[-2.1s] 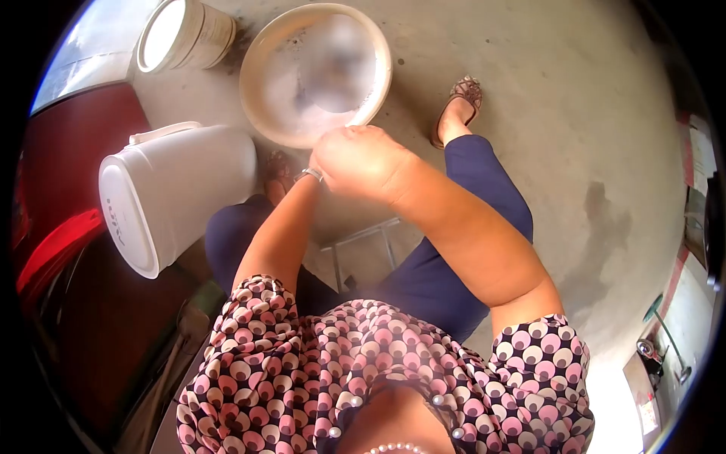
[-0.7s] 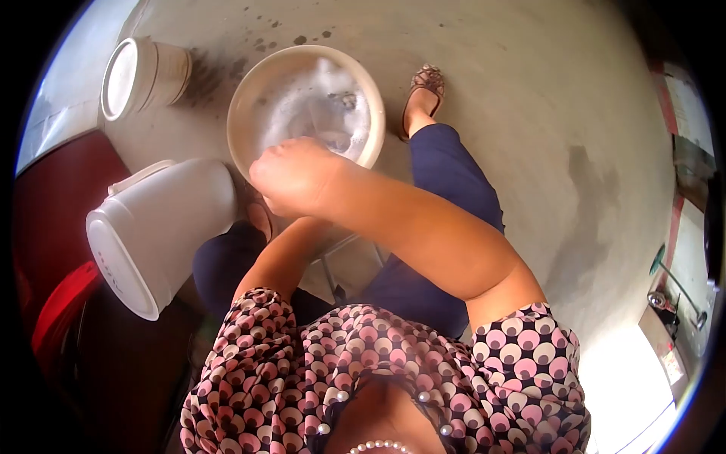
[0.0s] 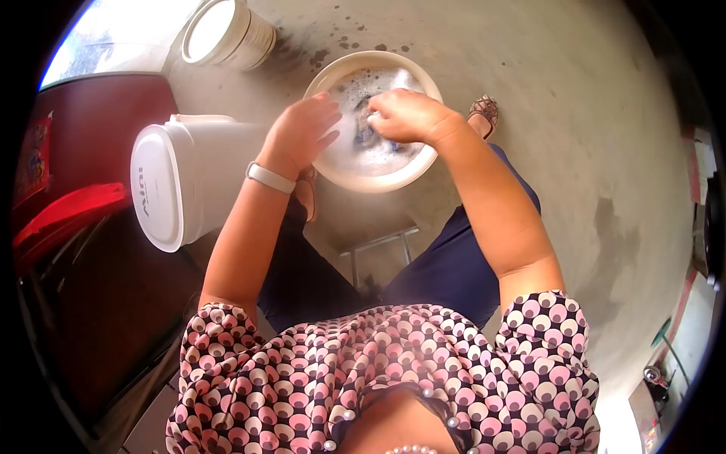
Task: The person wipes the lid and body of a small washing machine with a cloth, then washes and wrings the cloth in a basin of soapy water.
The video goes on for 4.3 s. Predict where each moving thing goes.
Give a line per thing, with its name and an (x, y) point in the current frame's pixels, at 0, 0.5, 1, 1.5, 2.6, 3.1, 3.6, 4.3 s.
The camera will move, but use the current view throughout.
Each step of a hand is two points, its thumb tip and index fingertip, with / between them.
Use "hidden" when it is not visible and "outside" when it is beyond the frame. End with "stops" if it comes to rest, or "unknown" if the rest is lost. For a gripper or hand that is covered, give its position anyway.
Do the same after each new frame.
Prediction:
grey and blue cloth: (369, 128) (376, 126) (381, 178) (329, 109) (330, 88) (332, 88) (279, 112) (309, 103)
left hand: (319, 100)/(329, 96) (265, 83)/(282, 78) (243, 87)/(263, 85) (275, 85)/(290, 87) (333, 80)/(348, 75) (332, 87)/(344, 88) (288, 78)/(303, 85) (322, 98)/(334, 101)
right hand: (376, 118)/(380, 116) (396, 139)/(380, 120) (362, 155)/(362, 146) (359, 77)/(344, 81) (318, 89)/(330, 79) (343, 55)/(341, 62) (287, 108)/(276, 97) (314, 79)/(320, 76)

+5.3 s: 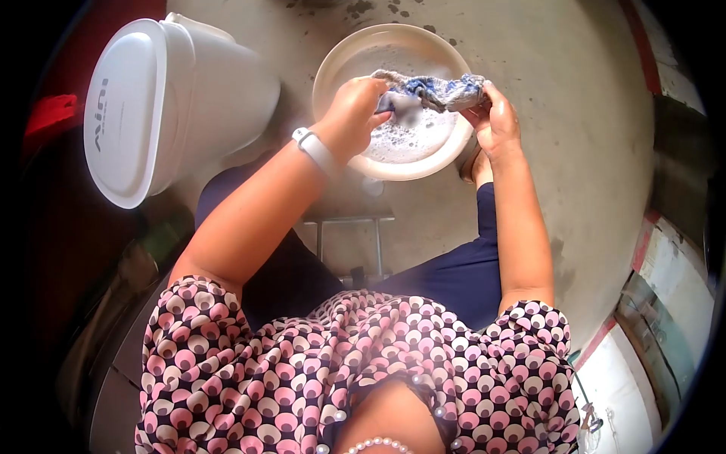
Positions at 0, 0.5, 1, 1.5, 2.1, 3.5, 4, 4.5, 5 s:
grey and blue cloth: (429, 92) (411, 89) (422, 92) (418, 123) hidden (455, 86) (458, 118) (440, 106) (412, 91)
left hand: (386, 81)/(386, 80) (404, 62)/(372, 55) (407, 52)/(384, 51) (419, 50)/(406, 52) (419, 45)/(418, 50) (376, 43)/(387, 36) (420, 96)/(411, 85) (404, 59)/(415, 63) (385, 75)/(385, 60)
right hand: (485, 80)/(469, 77) (445, 126)/(451, 112) (412, 126)/(396, 101) (421, 135)/(420, 127) (406, 132)/(412, 127) (454, 104)/(455, 97) (466, 79)/(458, 83) (456, 74)/(443, 71) (406, 95)/(404, 87)

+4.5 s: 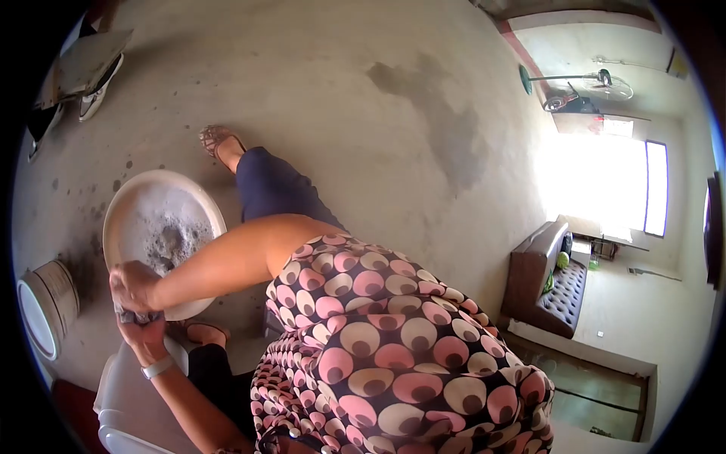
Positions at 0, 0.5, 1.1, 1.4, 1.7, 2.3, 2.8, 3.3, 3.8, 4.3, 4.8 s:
grey and blue cloth: (136, 313) (132, 324) (124, 316) (137, 322) (142, 323) (144, 318) (105, 327) (110, 355) (144, 272) (159, 286) (112, 411)
left hand: (120, 295)/(124, 278) (138, 291)/(129, 283) (156, 292)/(143, 280) (169, 296)/(153, 285) (157, 299)/(146, 286) (130, 297)/(137, 285) (119, 299)/(125, 282) (113, 319)/(123, 308) (106, 330)/(117, 315) (102, 320)/(110, 304) (117, 311)/(126, 302)
right hand: (117, 284)/(120, 282) (133, 337)/(131, 330) (111, 319)/(118, 310) (98, 305)/(108, 304) (87, 290)/(101, 296) (89, 287)/(104, 299) (95, 268)/(107, 276) (116, 240)/(122, 235) (187, 255)/(173, 233) (176, 249)/(175, 243) (127, 316)/(124, 325)

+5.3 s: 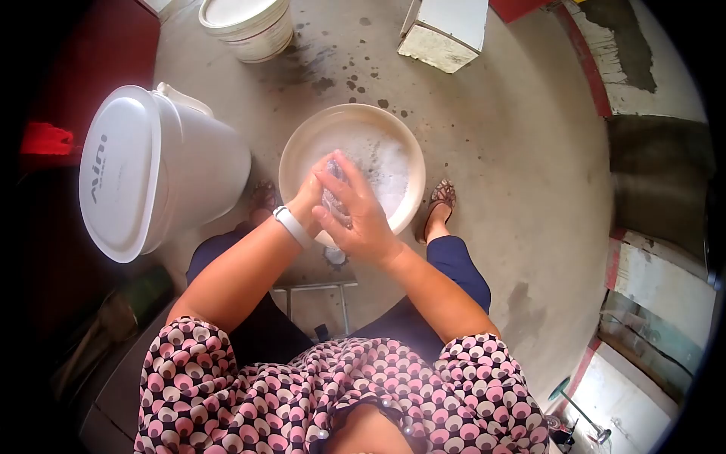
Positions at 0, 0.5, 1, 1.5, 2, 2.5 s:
grey and blue cloth: (335, 193) (361, 192) (362, 190) (374, 181) (348, 192) (368, 193)
left hand: (331, 152)/(351, 157) (349, 172)/(366, 170) (354, 174)/(370, 170) (352, 166)/(374, 165) (352, 161)/(374, 168) (365, 169)/(379, 178)
right hand: (322, 207)/(320, 174) (351, 190)/(348, 175) (374, 175)/(367, 173) (388, 155)/(375, 149) (322, 194)/(329, 179) (372, 152)/(363, 174)

